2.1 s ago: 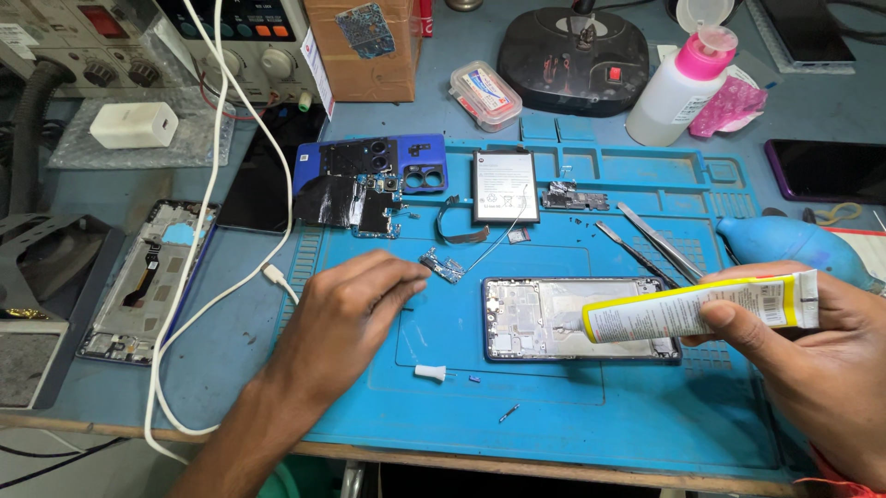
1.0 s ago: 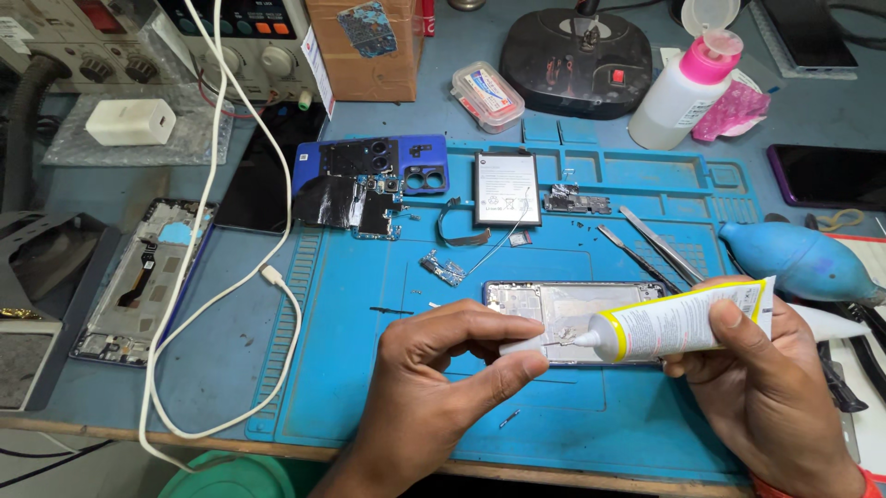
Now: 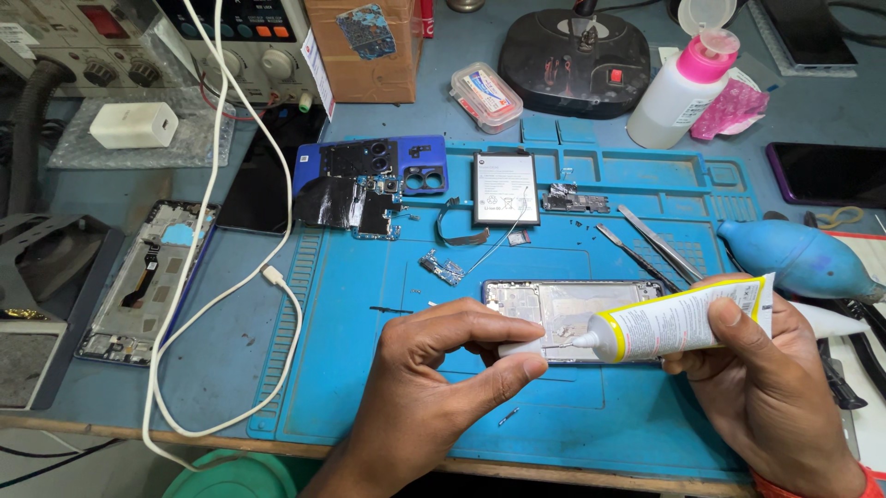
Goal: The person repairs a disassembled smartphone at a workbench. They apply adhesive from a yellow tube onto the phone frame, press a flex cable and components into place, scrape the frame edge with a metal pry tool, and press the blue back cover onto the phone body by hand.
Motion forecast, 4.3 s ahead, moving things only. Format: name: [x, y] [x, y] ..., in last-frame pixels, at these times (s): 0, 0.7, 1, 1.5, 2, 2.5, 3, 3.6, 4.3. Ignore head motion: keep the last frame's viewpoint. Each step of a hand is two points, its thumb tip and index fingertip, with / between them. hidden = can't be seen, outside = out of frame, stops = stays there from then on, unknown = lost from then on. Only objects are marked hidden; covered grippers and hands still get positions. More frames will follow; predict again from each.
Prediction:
yellow and white adhesive tube: [681, 320] [668, 337] [668, 335] [661, 334] [655, 333] [744, 161] [683, 161] [677, 170] [677, 170]
small white tube cap: [522, 347] [529, 341] [544, 341] [542, 333] [586, 226] [619, 144] [592, 155] [600, 155] [600, 155]
small orange flex cable: [435, 306] [435, 306] [435, 306] [435, 306] [435, 306] [435, 306] [435, 306] [452, 309] [523, 318]
left hand: [537, 370]/[538, 334] [541, 370]/[527, 297] [550, 357]/[543, 343] [542, 353]/[545, 344] [535, 355]/[541, 341] [414, 288]/[442, 262] [434, 314]/[434, 287] [436, 312]/[435, 299] [509, 325]/[517, 324]
right hand: [727, 304]/[690, 298] [700, 333]/[683, 314] [697, 331]/[682, 314] [687, 328]/[674, 316] [693, 329]/[676, 317] [783, 164]/[789, 135] [716, 166]/[744, 118] [689, 200]/[709, 146] [542, 349]/[553, 313]

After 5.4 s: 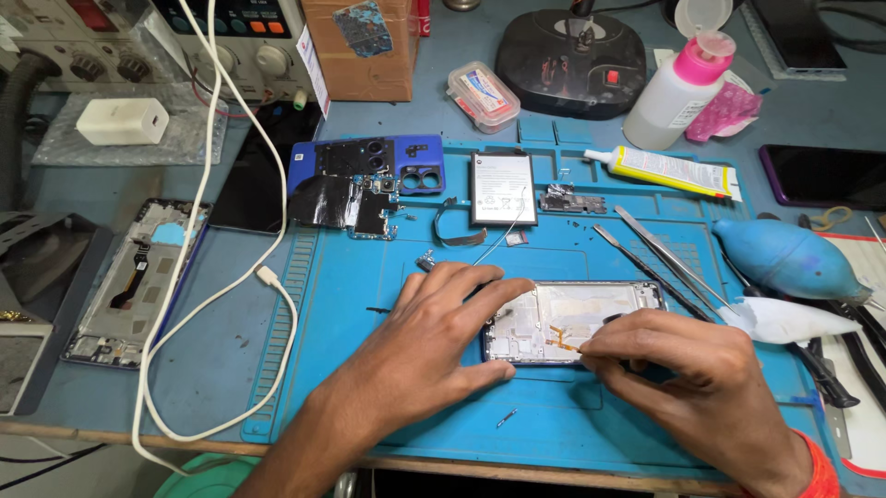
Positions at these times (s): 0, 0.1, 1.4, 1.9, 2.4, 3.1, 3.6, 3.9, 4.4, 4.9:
small orange flex cable: [563, 342] [563, 341] [546, 368] stops
left hand: [507, 379]/[523, 290] [509, 374]/[528, 292] [510, 386]/[550, 280] [515, 383]/[548, 286] [515, 381]/[549, 292] [522, 377]/[546, 293] [523, 376]/[544, 294] [525, 378]/[546, 294] [521, 378]/[544, 294] [524, 387]/[535, 335]
right hand: [600, 369]/[591, 349] [602, 370]/[592, 350] [590, 402]/[575, 374] [599, 401]/[568, 373] [601, 397]/[567, 374] [594, 394]/[567, 372] [594, 397]/[565, 373] [595, 399]/[564, 374] [598, 403]/[568, 374] [598, 397]/[586, 372]

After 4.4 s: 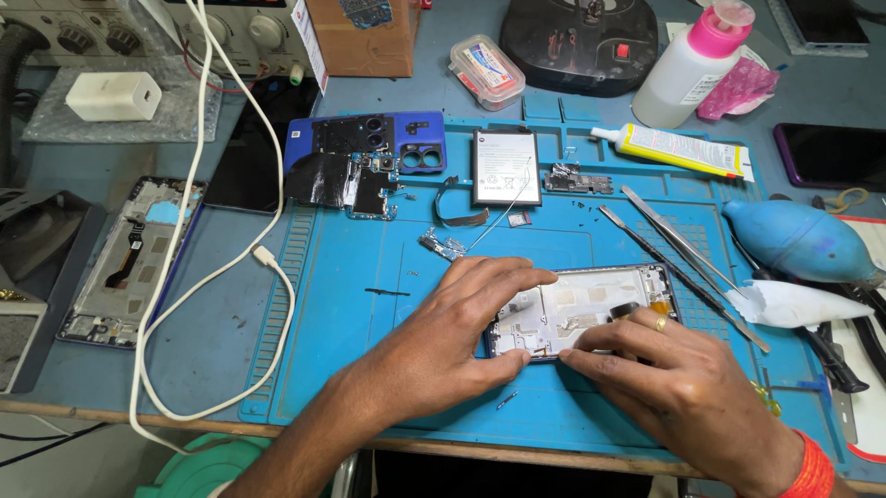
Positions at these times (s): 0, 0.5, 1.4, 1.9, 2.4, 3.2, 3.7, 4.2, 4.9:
left hand: [522, 361]/[547, 278] [525, 370]/[537, 319] [538, 367]/[528, 351] [538, 365]/[533, 349] [538, 370]/[528, 353] [540, 368]/[532, 352] [540, 369]/[529, 353] [525, 370]/[545, 306] [522, 377]/[542, 296]
right hand: [598, 387]/[569, 358] [599, 381]/[588, 356] [597, 380]/[581, 357] [598, 380]/[586, 357] [602, 383]/[581, 360] [601, 383]/[586, 360] [596, 387]/[580, 361] [595, 386]/[584, 364] [688, 260]/[693, 242]

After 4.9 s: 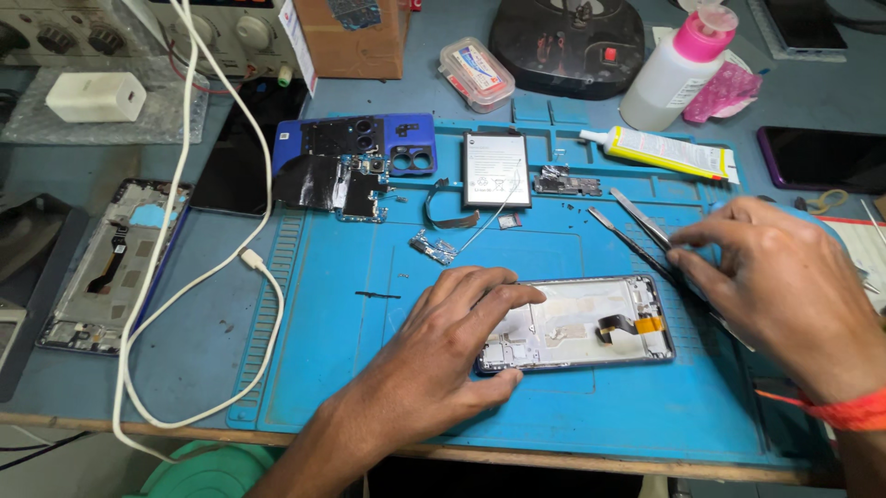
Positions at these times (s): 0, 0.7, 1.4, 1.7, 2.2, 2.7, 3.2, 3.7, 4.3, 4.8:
dark metal pry tool: [664, 271] [770, 278] [701, 396] [698, 393] [694, 391] [691, 392] [689, 390] [686, 389] [686, 386] [687, 382]
left hand: [513, 379]/[533, 297] [513, 387]/[536, 313] [514, 391]/[535, 320] [515, 389]/[536, 319] [517, 390]/[536, 322] [514, 389]/[535, 323] [517, 379]/[532, 312] [523, 386]/[536, 306] [518, 383]/[535, 312] [519, 378]/[529, 313]
right hand: [676, 261]/[680, 243] [753, 279]/[746, 270] [608, 397]/[615, 378] [599, 394]/[603, 375] [592, 395]/[596, 376] [584, 393]/[589, 376] [584, 394]/[586, 376] [590, 392]/[595, 375] [585, 392]/[590, 375] [579, 389]/[586, 372]

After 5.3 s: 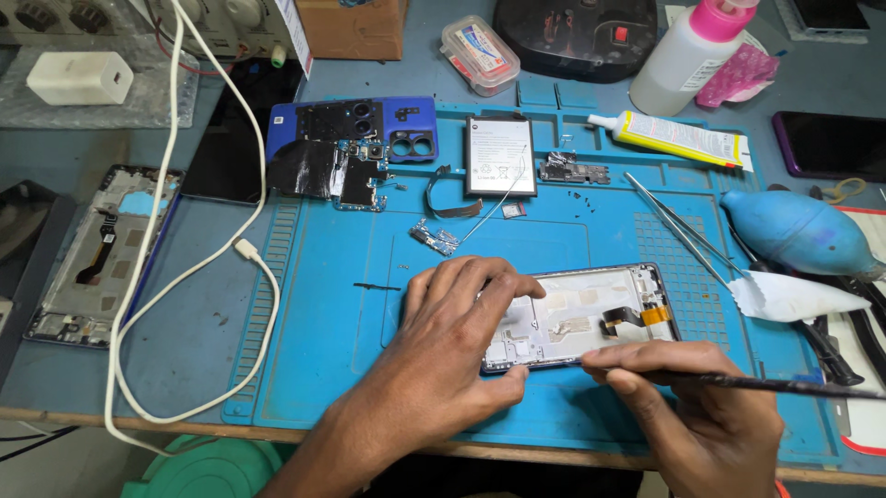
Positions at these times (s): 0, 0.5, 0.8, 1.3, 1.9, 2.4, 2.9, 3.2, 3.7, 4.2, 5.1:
dark metal pry tool: [727, 382] [687, 278] stops
metal tweezers: [684, 227] [684, 227] [684, 227] [760, 171] [739, 301] [806, 218] [755, 222] [814, 178] [786, 249] [720, 365] [654, 368]
white cleaning cloth: [793, 296] [793, 296] [781, 297] [764, 297] [568, 300] [644, 251] [651, 250] [715, 198] [676, 207] stops
left hand: [519, 378]/[532, 289] [509, 382]/[528, 297] [511, 382]/[530, 304] [519, 363]/[509, 350] [521, 364]/[509, 354] stops
right hand: [620, 377]/[629, 356] [713, 330]/[725, 305] [708, 255]/[725, 232] [744, 203]/[758, 190] [661, 317]/[685, 288] [845, 198]/[813, 204] [761, 215]/[767, 208] [885, 183]/[833, 170] [863, 250]/[806, 242] [722, 355]/[805, 290] [611, 376]/[633, 358]

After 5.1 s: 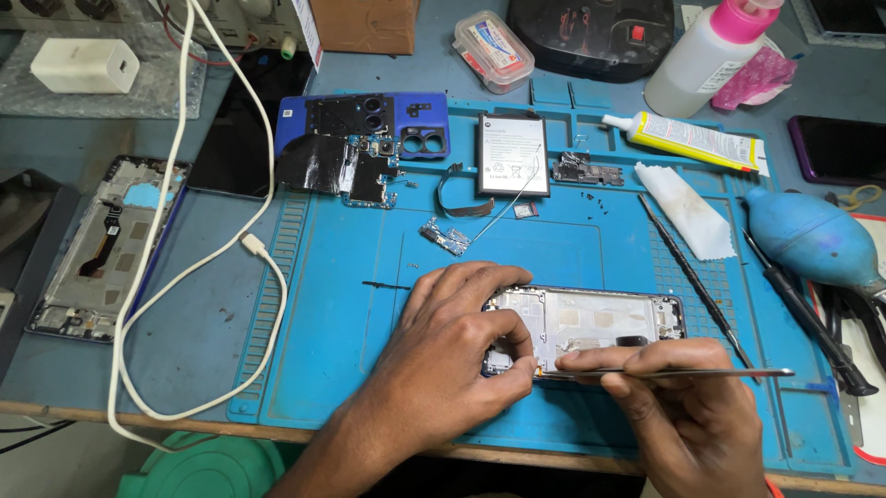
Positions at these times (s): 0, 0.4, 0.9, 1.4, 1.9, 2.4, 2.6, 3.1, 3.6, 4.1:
metal tweezers: [664, 373] [656, 368] [653, 368] [653, 366] [651, 364] [647, 365] [647, 364] [645, 367] [644, 367] [645, 380]
left hand: [525, 370]/[511, 359] [523, 370]/[511, 359] [516, 398]/[517, 362] [516, 399]/[523, 373] [513, 396]/[516, 376] [515, 395]/[515, 377] [514, 395]/[515, 374] [517, 393]/[514, 354] [517, 394]/[530, 318] [512, 397]/[534, 308]
right hand: [616, 379]/[640, 362] [607, 378]/[625, 360] [608, 381]/[626, 361] [609, 379]/[626, 362] [607, 379]/[623, 360] [601, 380]/[617, 361] [602, 378]/[618, 361] [598, 381]/[616, 364] [597, 381]/[611, 364] [597, 391]/[614, 371]

